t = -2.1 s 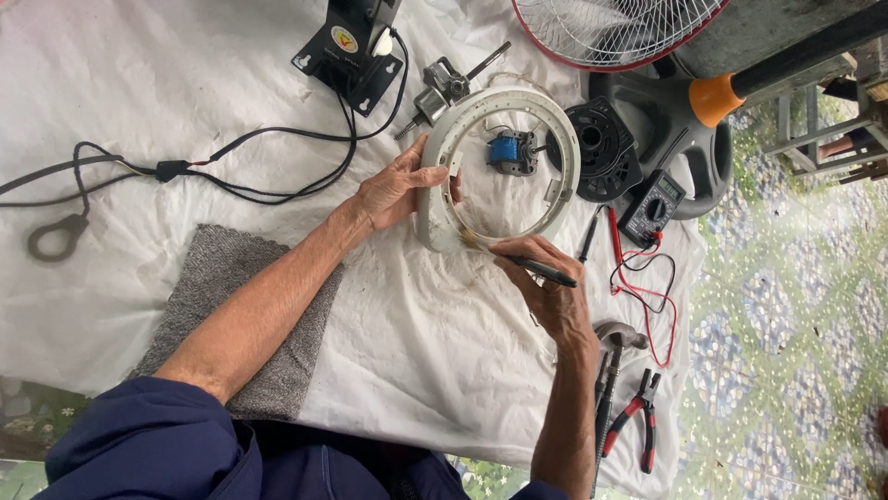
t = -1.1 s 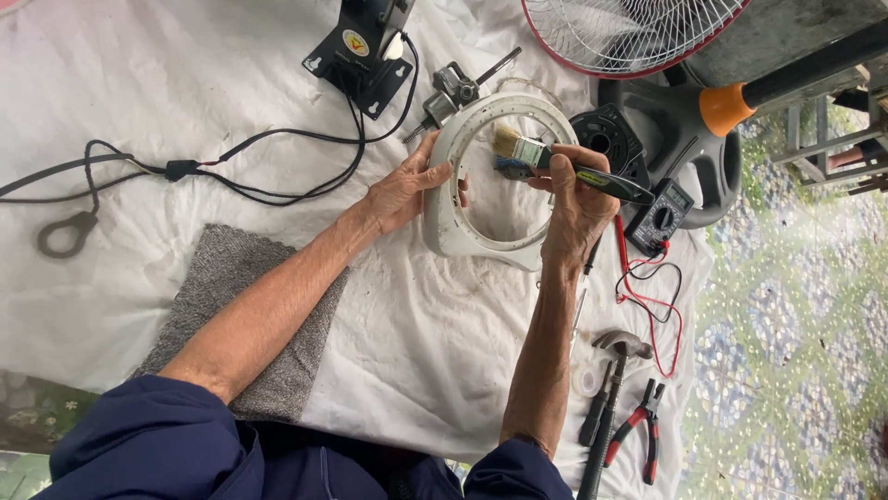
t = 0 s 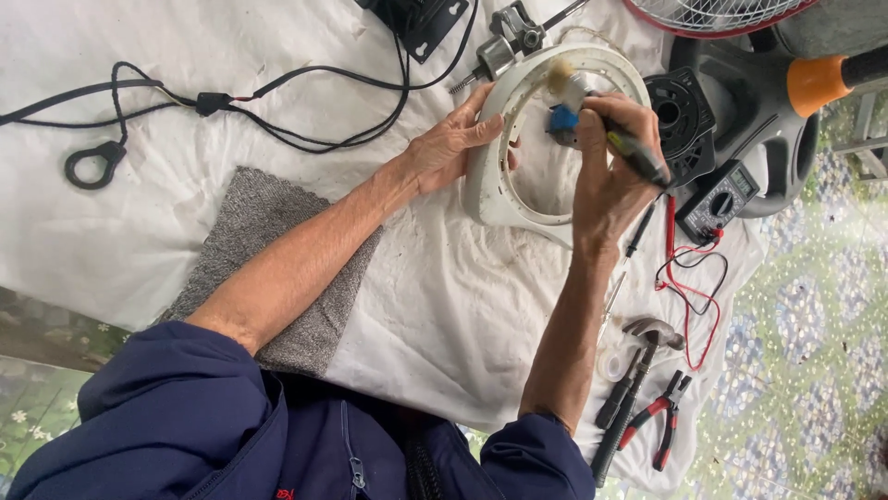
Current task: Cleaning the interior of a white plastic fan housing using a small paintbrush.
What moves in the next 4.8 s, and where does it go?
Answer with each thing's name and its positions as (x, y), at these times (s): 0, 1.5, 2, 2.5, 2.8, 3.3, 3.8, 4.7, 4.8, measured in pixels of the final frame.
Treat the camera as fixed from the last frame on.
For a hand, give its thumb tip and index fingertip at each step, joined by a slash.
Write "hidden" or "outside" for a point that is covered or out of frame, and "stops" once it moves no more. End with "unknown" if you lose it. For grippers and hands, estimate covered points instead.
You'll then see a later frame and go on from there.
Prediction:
white plastic fan housing: (552, 142) (561, 143) (562, 147) (561, 146) (563, 147) (565, 186) (559, 209) (601, 106) (580, 106)
small black-handled paintbrush: (608, 128) (668, 192) (650, 228) (647, 227) (643, 213) (649, 234) (659, 238) (588, 209) (551, 206)
left hand: (498, 122)/(513, 81) (500, 122)/(512, 86) (502, 123)/(514, 86) (503, 127)/(510, 77) (507, 131)/(510, 75) (484, 98)/(514, 84) (505, 113)/(514, 98) (502, 94)/(533, 76) (500, 96)/(528, 73)
right hand: (576, 112)/(585, 106) (635, 190)/(636, 182) (626, 211)/(631, 207) (635, 201)/(624, 205) (617, 196)/(632, 197) (608, 236)/(622, 236) (614, 240)/(633, 235) (556, 200)/(608, 195) (529, 202)/(568, 195)

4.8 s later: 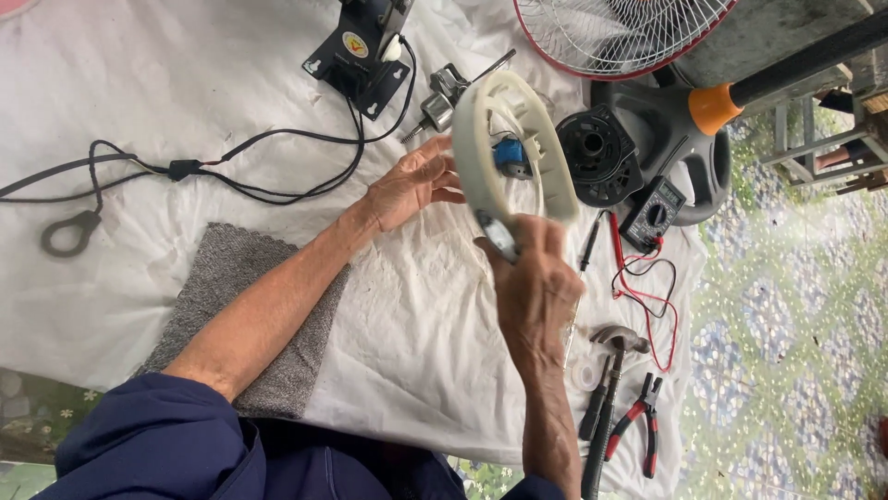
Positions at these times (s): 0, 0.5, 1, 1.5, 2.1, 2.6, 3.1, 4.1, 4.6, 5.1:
white plastic fan housing: (511, 157) (491, 163) (487, 179) (482, 176) (479, 178) (480, 178) (477, 180) (487, 182) (490, 184) (490, 177)
small black-handled paintbrush: (502, 242) (439, 229) (598, 190) (527, 153) (521, 155) (518, 156) (511, 139) (493, 212) (523, 260) (566, 229)
left hand: (444, 156)/(467, 136) (421, 152)/(432, 118) (424, 163)/(432, 118) (430, 164)/(437, 125) (432, 164)/(437, 126) (430, 163)/(438, 124) (430, 162)/(439, 125) (430, 163)/(435, 127) (429, 159)/(440, 126) (431, 159)/(439, 121)
right hand: (483, 241)/(514, 230) (433, 238)/(445, 220) (580, 157)/(561, 175) (529, 137)/(523, 140) (509, 141)/(512, 140) (506, 151)/(517, 138) (500, 128)/(505, 131) (482, 205)/(490, 202) (495, 272)/(501, 257) (550, 235)/(561, 226)

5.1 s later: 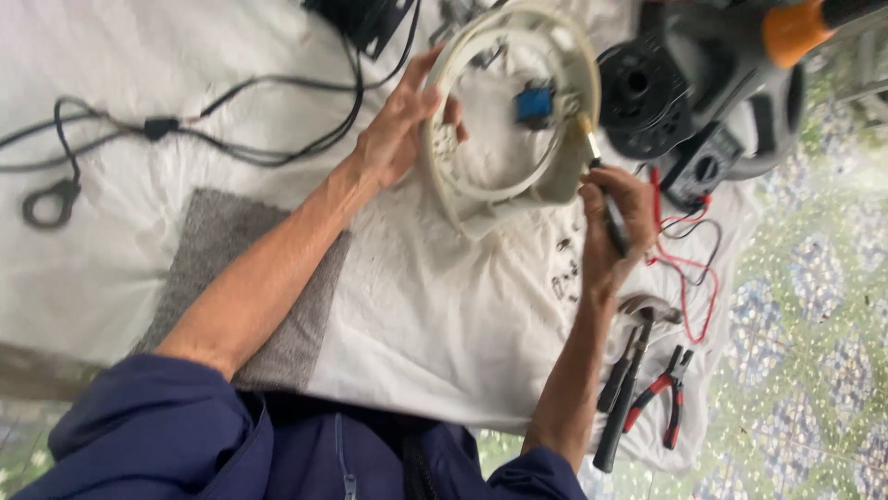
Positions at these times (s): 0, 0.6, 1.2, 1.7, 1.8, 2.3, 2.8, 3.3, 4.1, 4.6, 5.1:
white plastic fan housing: (511, 119) (508, 133) (506, 134) (506, 132) (505, 129) (503, 131) (504, 131) (499, 130) (506, 137) stops
small black-handled paintbrush: (601, 183) (581, 196) (590, 207) (598, 204) (604, 202) (589, 212) (610, 158) (557, 90) (590, 214) stops
left hand: (438, 99)/(449, 50) (448, 121)/(457, 69) (446, 96)/(448, 64) (447, 101)/(450, 61) (446, 105)/(451, 61) (444, 109)/(449, 63) (445, 107)/(450, 64) (447, 109)/(452, 65) (443, 109)/(450, 66) (444, 96)/(448, 65) (445, 94)/(450, 71)
right hand: (581, 190)/(595, 180) (570, 191)/(588, 171) (594, 197)/(597, 178) (599, 196)/(608, 184) (603, 198)/(611, 188) (589, 197)/(586, 200) (594, 156)/(606, 149) (533, 84)/(542, 71) (579, 200)/(586, 183) (572, 198)/(587, 183) (567, 200)/(582, 184)

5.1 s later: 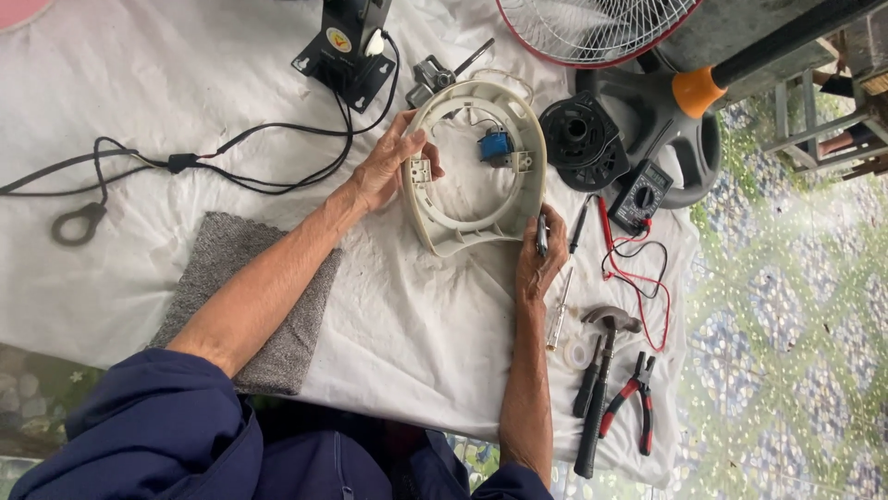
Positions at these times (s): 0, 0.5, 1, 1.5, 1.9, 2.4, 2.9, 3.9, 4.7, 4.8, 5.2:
small black-handled paintbrush: (542, 229) (541, 230) (542, 229) (542, 234) (544, 230) (544, 229) (557, 229) (328, 215) (488, 160) (508, 149) (487, 152)
right hand: (528, 218)/(539, 205) (529, 217)/(540, 204) (530, 218)/(540, 204) (529, 219)/(541, 206) (529, 219)/(542, 206) (527, 220)/(541, 207) (547, 226)/(553, 208) (331, 243)/(303, 224) (482, 168)/(478, 154) (514, 151)/(510, 140) (490, 144)/(485, 146)

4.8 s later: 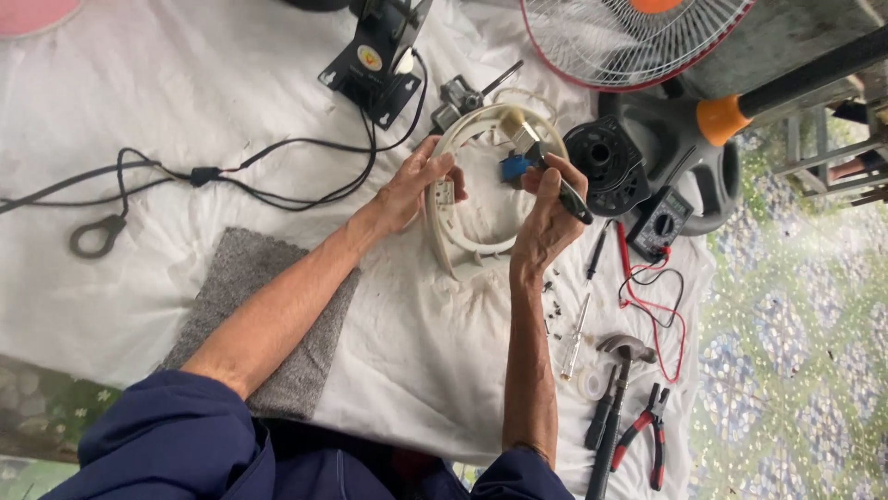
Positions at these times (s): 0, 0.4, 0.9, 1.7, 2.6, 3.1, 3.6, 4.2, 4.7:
small black-handled paintbrush: (545, 167) (521, 168) (501, 195) (496, 233) (508, 257) (552, 248) (589, 246) (568, 251) (562, 256)
left hand: (451, 153)/(457, 145) (454, 153)/(461, 146) (456, 153)/(462, 144) (453, 148)/(459, 141) (452, 151)/(458, 144) (450, 152)/(456, 144) (448, 167)/(459, 149) (450, 169)/(457, 134) (450, 176)/(449, 140)
right hand: (552, 170)/(546, 157) (525, 160)/(518, 162) (503, 184)/(494, 186) (487, 234)/(486, 229) (497, 259)/(494, 253) (547, 249)/(546, 237) (575, 240)/(582, 238) (560, 240)/(564, 244) (566, 247)/(566, 252)

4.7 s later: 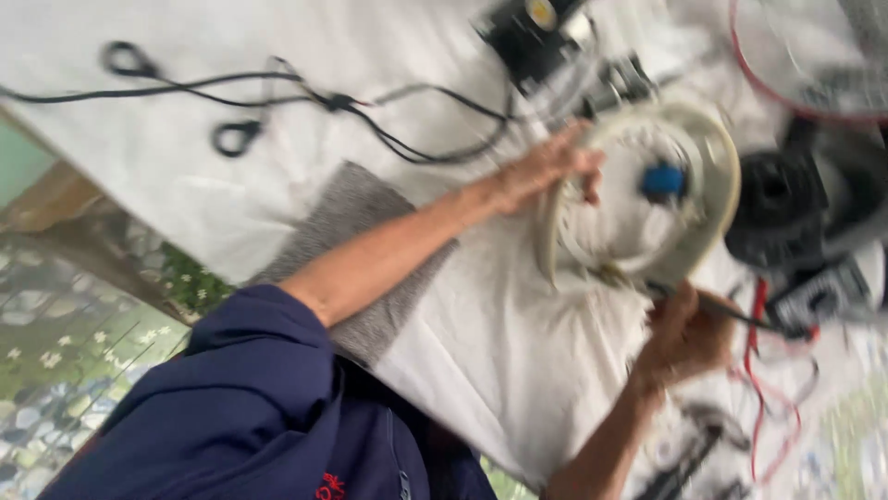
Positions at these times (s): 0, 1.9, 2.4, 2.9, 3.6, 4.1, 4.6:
white plastic fan housing: (642, 194) (630, 205) (630, 182) (636, 194) (633, 202) (637, 191) (636, 190)
small black-handled paintbrush: (683, 296) hidden (698, 279) (687, 279) (716, 270) (706, 269) (706, 260)
left hand: (589, 166)/(594, 122) (591, 151)/(597, 138) (577, 142)/(597, 105) (593, 152)/(590, 161) (596, 146)/(595, 158) (589, 136)/(594, 152) (595, 132)/(591, 158)

